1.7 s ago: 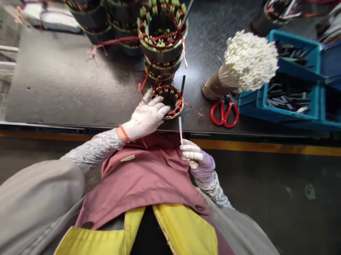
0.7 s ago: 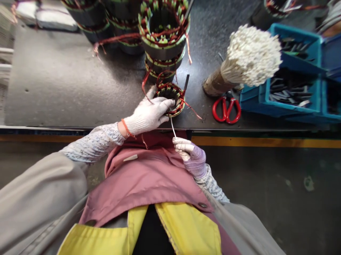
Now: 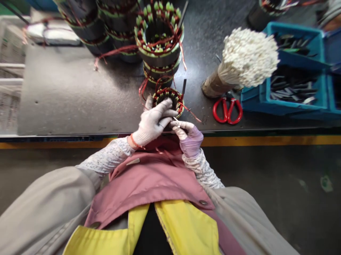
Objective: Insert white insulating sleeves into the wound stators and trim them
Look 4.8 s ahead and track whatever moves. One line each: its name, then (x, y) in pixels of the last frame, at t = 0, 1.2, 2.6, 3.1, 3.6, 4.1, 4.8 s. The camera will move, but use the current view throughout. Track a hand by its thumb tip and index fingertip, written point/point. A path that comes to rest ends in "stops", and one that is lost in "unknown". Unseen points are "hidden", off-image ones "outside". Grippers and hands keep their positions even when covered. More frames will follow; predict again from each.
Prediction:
thin white sleeve: (175, 120) (173, 118) hidden (179, 122) (173, 130) (186, 129) (213, 114)
left hand: (170, 116)/(173, 103) (174, 117)/(176, 111) (172, 120)/(177, 119) (170, 122)/(180, 111) (174, 118)/(176, 117) (167, 127)/(162, 110) (164, 110)/(166, 112)
right hand: (173, 127)/(173, 125) (177, 142)/(177, 143) (197, 111)/(198, 121) (183, 130)/(179, 122) (175, 121)/(171, 120) (176, 123)/(177, 107) (234, 72)/(245, 61)

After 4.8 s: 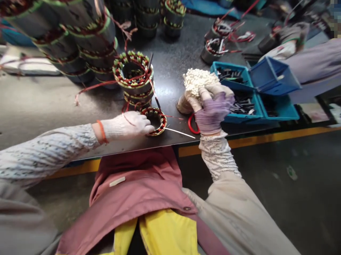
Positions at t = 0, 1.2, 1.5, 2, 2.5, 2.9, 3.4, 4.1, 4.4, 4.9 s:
thin white sleeve: hidden (176, 144) (174, 145) (166, 122) (168, 146) (159, 148) (159, 140) stops
left hand: (146, 130)/(149, 130) (152, 133)/(156, 133) (144, 135)/(151, 134) (146, 134)/(144, 134) (151, 138)/(154, 135) (152, 136)/(156, 128) (153, 139)/(159, 126) (161, 135)/(164, 132) stops
right hand: (195, 99)/(200, 91) (188, 160)/(191, 159) (180, 164)/(182, 163) (160, 140)/(155, 138) (176, 174)/(173, 173) (166, 174)/(164, 174) (161, 159)/(159, 158) (159, 143)/(161, 145) (159, 143)/(162, 145) (160, 147)/(162, 148)

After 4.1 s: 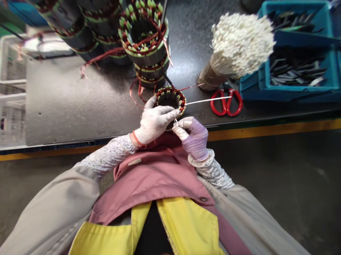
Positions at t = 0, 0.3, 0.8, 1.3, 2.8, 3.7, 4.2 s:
thin white sleeve: (176, 123) (177, 123) (176, 121) hidden (208, 104) stops
thin white sleeve: hidden hidden hidden hidden (182, 121) (174, 132) (171, 120)
left hand: (176, 115)/(179, 113) (176, 115)/(179, 114) (175, 115)/(179, 112) (169, 122)/(176, 119) (166, 119)/(172, 113) (169, 118)/(173, 109) (169, 116)/(175, 104)
right hand: (174, 124)/(176, 127) (174, 124)/(177, 126) (175, 129)/(177, 130) (190, 76)/(186, 101) (200, 132)/(206, 124) (180, 156)/(177, 155) (171, 127)/(171, 126)

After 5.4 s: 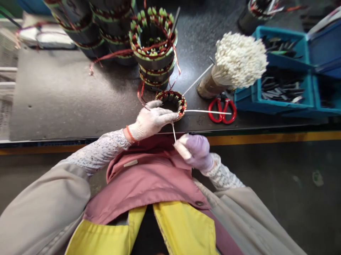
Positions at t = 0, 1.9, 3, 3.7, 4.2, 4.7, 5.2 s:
wound stator with red wires: (170, 106) (166, 112) (151, 112) (149, 114) (149, 115) (144, 122) (143, 122)
red-handled scissors: (222, 106) hidden hidden (179, 140) (179, 135) (177, 128) (175, 125)
thin white sleeve: (198, 80) (179, 111) (156, 89) stops
thin white sleeve: (174, 132) (136, 101) stops
left hand: (171, 119)/(178, 118) (153, 125)/(159, 130) (149, 130)/(150, 125) (148, 130)/(148, 125) (147, 130)/(147, 126) (136, 137)/(137, 133) (136, 138)/(136, 133)
right hand: (175, 138)/(177, 143) (181, 120)/(184, 119) unknown

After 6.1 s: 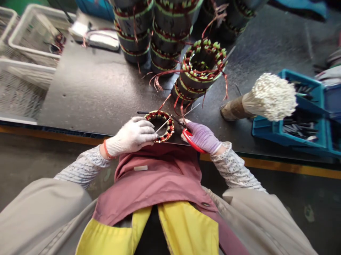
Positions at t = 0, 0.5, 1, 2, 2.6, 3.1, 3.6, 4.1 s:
wound stator with red wires: (158, 127) (144, 121) (111, 73) stops
wound stator with red wires: (203, 64) (203, 64) (204, 65) (171, 118) (181, 119) stops
red-handled scissors: (189, 136) (202, 141) (222, 120) (221, 127) stops
thin white sleeve: hidden hidden hidden (258, 112) (193, 153) (188, 142) (192, 144) (192, 140)
left hand: (154, 142)/(156, 138) (138, 131)/(141, 128) (194, 80)/(203, 61) (198, 131)/(195, 130) (178, 137)/(180, 131) (179, 136)/(188, 121) (189, 137)/(190, 135) (187, 137)/(189, 136)
right hand: (183, 134)/(178, 120) (198, 136)/(197, 125) (213, 124)/(212, 117) (297, 116)/(289, 105) (194, 181)/(189, 179) (185, 159)/(182, 155) (189, 148)/(188, 150) (185, 143)/(186, 146)

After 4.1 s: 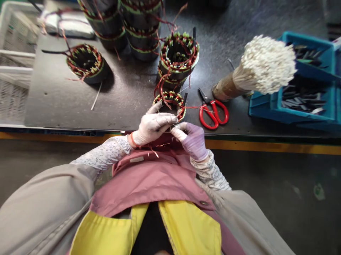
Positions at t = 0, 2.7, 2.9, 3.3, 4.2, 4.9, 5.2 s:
wound stator with red wires: (169, 108) (181, 105) (180, 107) stops
thin white sleeve: (175, 125) (217, 121) stops
thin white sleeve: hidden (189, 124) (187, 135) (183, 138) (182, 131) stops
left hand: (172, 123)/(175, 122) (176, 123)/(179, 119) (177, 124)/(182, 117) (177, 125)/(183, 117) (181, 126)/(185, 125) stops
right hand: (170, 129)/(172, 133) (196, 153)/(197, 153) (191, 162)/(189, 161) (184, 160)/(184, 159) (178, 132)/(180, 136) stops

